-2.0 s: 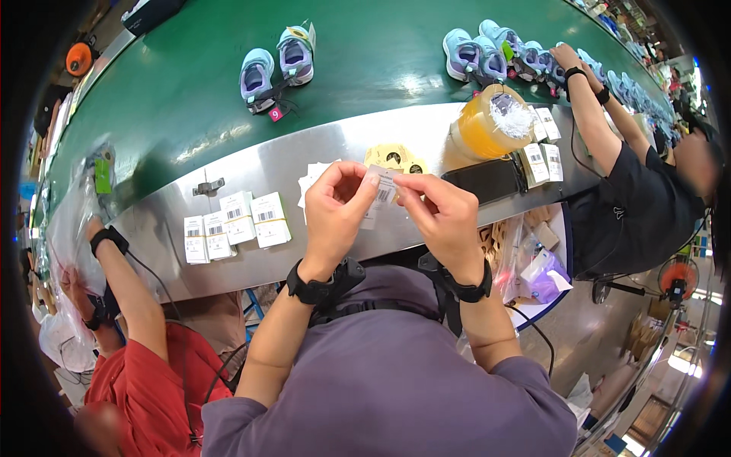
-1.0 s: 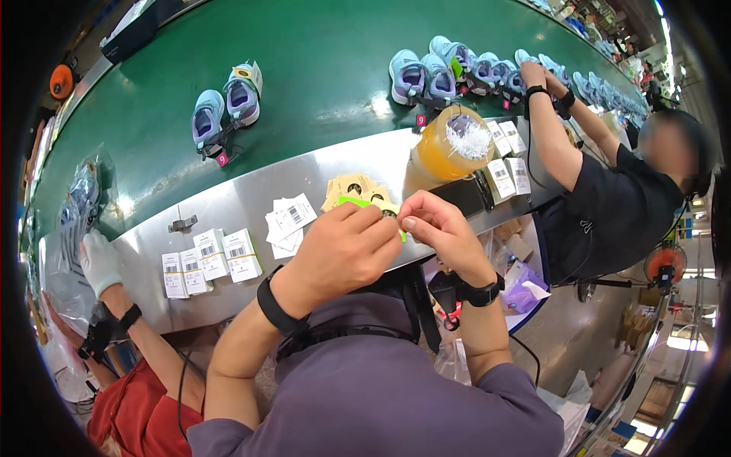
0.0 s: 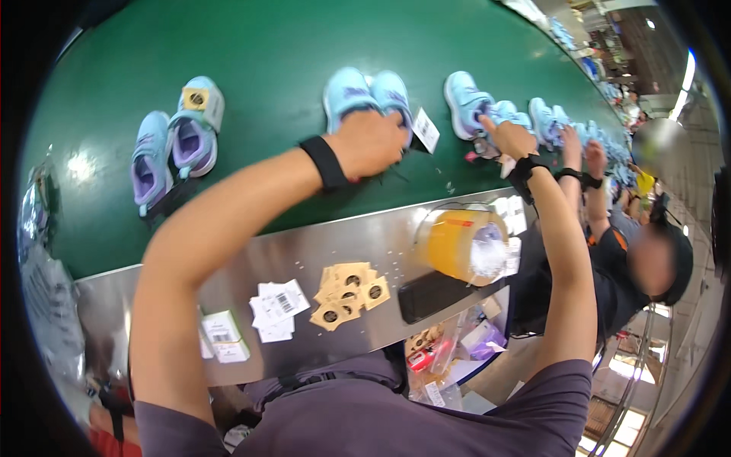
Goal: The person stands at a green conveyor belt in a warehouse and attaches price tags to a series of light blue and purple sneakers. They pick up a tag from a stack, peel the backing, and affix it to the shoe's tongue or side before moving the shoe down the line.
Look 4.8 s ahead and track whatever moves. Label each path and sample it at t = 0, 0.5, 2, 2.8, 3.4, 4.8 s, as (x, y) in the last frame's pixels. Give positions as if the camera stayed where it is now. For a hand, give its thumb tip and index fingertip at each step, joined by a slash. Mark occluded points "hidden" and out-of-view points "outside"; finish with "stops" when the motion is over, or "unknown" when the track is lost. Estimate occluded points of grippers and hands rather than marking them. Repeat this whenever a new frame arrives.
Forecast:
barcode tag and brown tag bundle: (488, 146) (440, 145) hidden hidden hidden (404, 283)
light blue sneaker pair: (368, 105) (170, 120) stops
light blue sneaker pair: (474, 105) (339, 117) stops
left hand: (393, 157)/(389, 141) (371, 73)/(356, 74) (417, 58)/(418, 62) (412, 72)/(387, 54) (381, 72)/(375, 56) (321, 273)/(310, 260)
right hand: (486, 121)/(503, 136) (443, 106)/(427, 102) (437, 63)/(424, 57) (417, 65)/(412, 60) (385, 66)/(389, 65) (376, 328)/(375, 321)

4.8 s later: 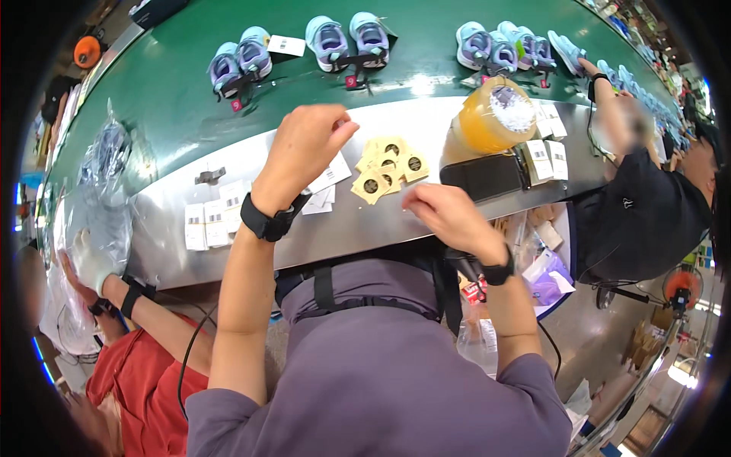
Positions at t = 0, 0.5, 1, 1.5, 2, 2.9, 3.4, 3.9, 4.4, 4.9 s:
barcode tag and brown tag bundle: hidden (330, 150) (392, 176) (390, 174) (379, 172) (479, 132) (482, 83) (483, 50) (483, 28) (456, 23)
light blue sneaker pair: (487, 48) (487, 48) (487, 48) (487, 48) (487, 48) (487, 48) (442, 38) (342, 26) (337, 15) (337, 15)
light blue sneaker pair: (523, 45) (523, 45) (523, 45) (523, 45) (523, 45) (523, 45) (523, 45) (449, 28) (436, 56) (423, 50)
left hand: (354, 130)/(346, 122) (334, 160)/(318, 157) (380, 167)/(376, 160) (378, 157)/(381, 150) (373, 166)/(372, 163) (461, 168)/(466, 159) (467, 81)/(464, 68) (368, 57)/(356, 47) (444, 21)/(445, 22) (437, 30)/(440, 31)
right hand: (414, 206)/(414, 200) (384, 185)/(399, 179) (414, 156)/(408, 164) (409, 161)/(396, 151) (397, 171)/(398, 167) (488, 136)/(488, 128) (542, 41)/(543, 42) (473, 58)/(485, 60) (494, 20)/(484, 14) (459, 29)/(456, 28)

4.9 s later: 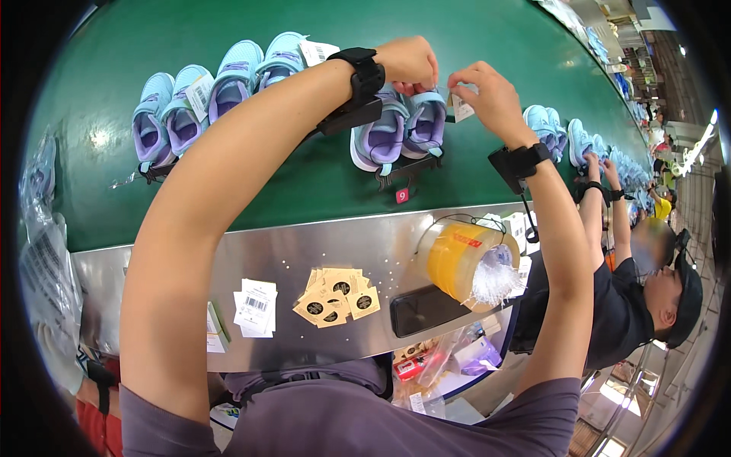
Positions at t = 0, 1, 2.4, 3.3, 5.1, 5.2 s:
barcode tag and brown tag bundle: (463, 104) hidden hidden (356, 93) stops
light blue sneaker pair: (397, 126) (301, 126) stops
left hand: (429, 87)/(431, 88) (424, 53)/(426, 53) (434, 94)/(436, 50) (463, 269)/(503, 268) (354, 325)/(347, 314) (355, 326)/(349, 315)
right hand: (458, 90)/(454, 85) (466, 61)/(451, 57) (557, 99)/(555, 88) (566, 372)/(565, 370) (383, 337)/(384, 335) (383, 336)/(386, 335)

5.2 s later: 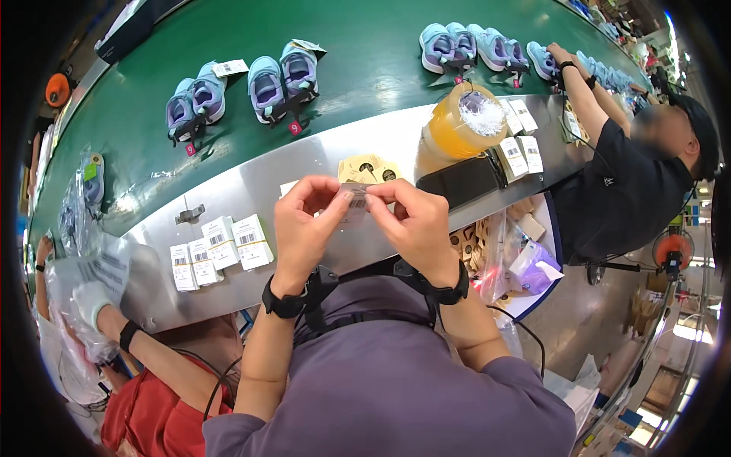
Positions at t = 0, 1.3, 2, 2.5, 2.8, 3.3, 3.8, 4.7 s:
barcode tag and brown tag bundle: (355, 199) (532, 71) (510, 88) (462, 47) hidden hidden hidden hidden
light blue sneaker pair: (447, 48) (447, 48) (408, 40) (331, 22) stops
light blue sneaker pair: (498, 49) (498, 49) (472, 56) (402, 54) (400, 69) (395, 58) (378, 43) (378, 43)
left hand: (349, 195)/(341, 185) (485, 99)/(465, 83) (428, 70)/(422, 67) (383, 37)/(374, 34) (407, 43)/(407, 46) (403, 39)/(404, 40) (399, 28)/(401, 32) (394, 27)/(382, 21)
right hand: (377, 198)/(378, 195) (531, 43)/(523, 37) (486, 70)/(494, 69) (461, 30)/(445, 26) (447, 48)/(443, 50) (417, 38)/(415, 39) (413, 24)/(412, 23) (398, 19)/(392, 18)

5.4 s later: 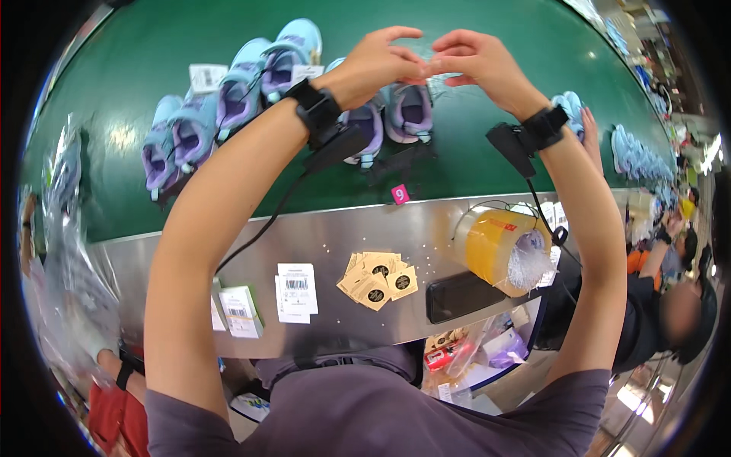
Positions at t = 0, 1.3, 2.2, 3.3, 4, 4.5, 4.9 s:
barcode tag and brown tag bundle: hidden hidden (317, 307) (310, 273) (389, 320) (404, 298) (417, 290)
left hand: (428, 70)/(415, 39) (486, 271)/(548, 250) (317, 292)/(318, 286) (311, 266)/(307, 258) (387, 308)/(388, 291) (399, 294)/(394, 282) (409, 293)/(404, 283)
right hand: (431, 62)/(429, 53) (543, 274)/(547, 269) (587, 331)/(586, 331) (411, 284)/(408, 281) (437, 318)/(432, 315) (425, 303)/(425, 296) (426, 297)/(434, 295)

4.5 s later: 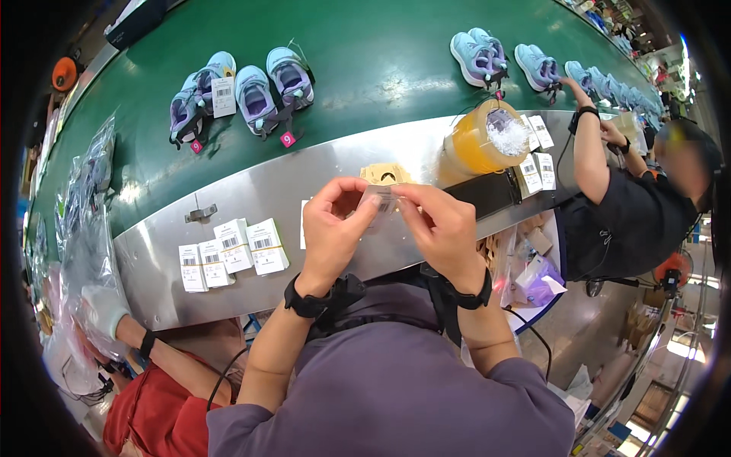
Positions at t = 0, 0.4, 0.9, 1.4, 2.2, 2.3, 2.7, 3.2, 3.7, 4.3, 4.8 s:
barcode tag and brown tag bundle: (383, 201) (395, 193) (417, 178) (540, 38) (472, 47) (464, 49) (436, 56) (407, 46) (396, 48) (386, 45) (376, 42)
light blue sneaker pair: (537, 66) (537, 66) (537, 66) (537, 66) (514, 24) (489, 6) (368, 57) (364, 74) (359, 71) (354, 72) (337, 55)
left hand: (376, 196)/(370, 187) (387, 196)/(380, 187) (432, 213)/(442, 203) (472, 106)/(467, 80) (371, 55)/(369, 42) (379, 26)/(377, 19) (368, 54)/(369, 43) (371, 46)/(374, 47) (370, 38)/(371, 40) (369, 39)/(369, 42) (356, 19)/(360, 21)
right hand: (405, 203)/(400, 189) (406, 198)/(412, 192) (450, 190)/(441, 189) (547, 12)/(537, 13) (534, 42)/(533, 48) (510, 20)/(508, 25) (432, 37)/(417, 35) (402, 37)/(399, 38) (387, 40)/(383, 41) (377, 40)/(375, 36) (379, 12)/(374, 16)

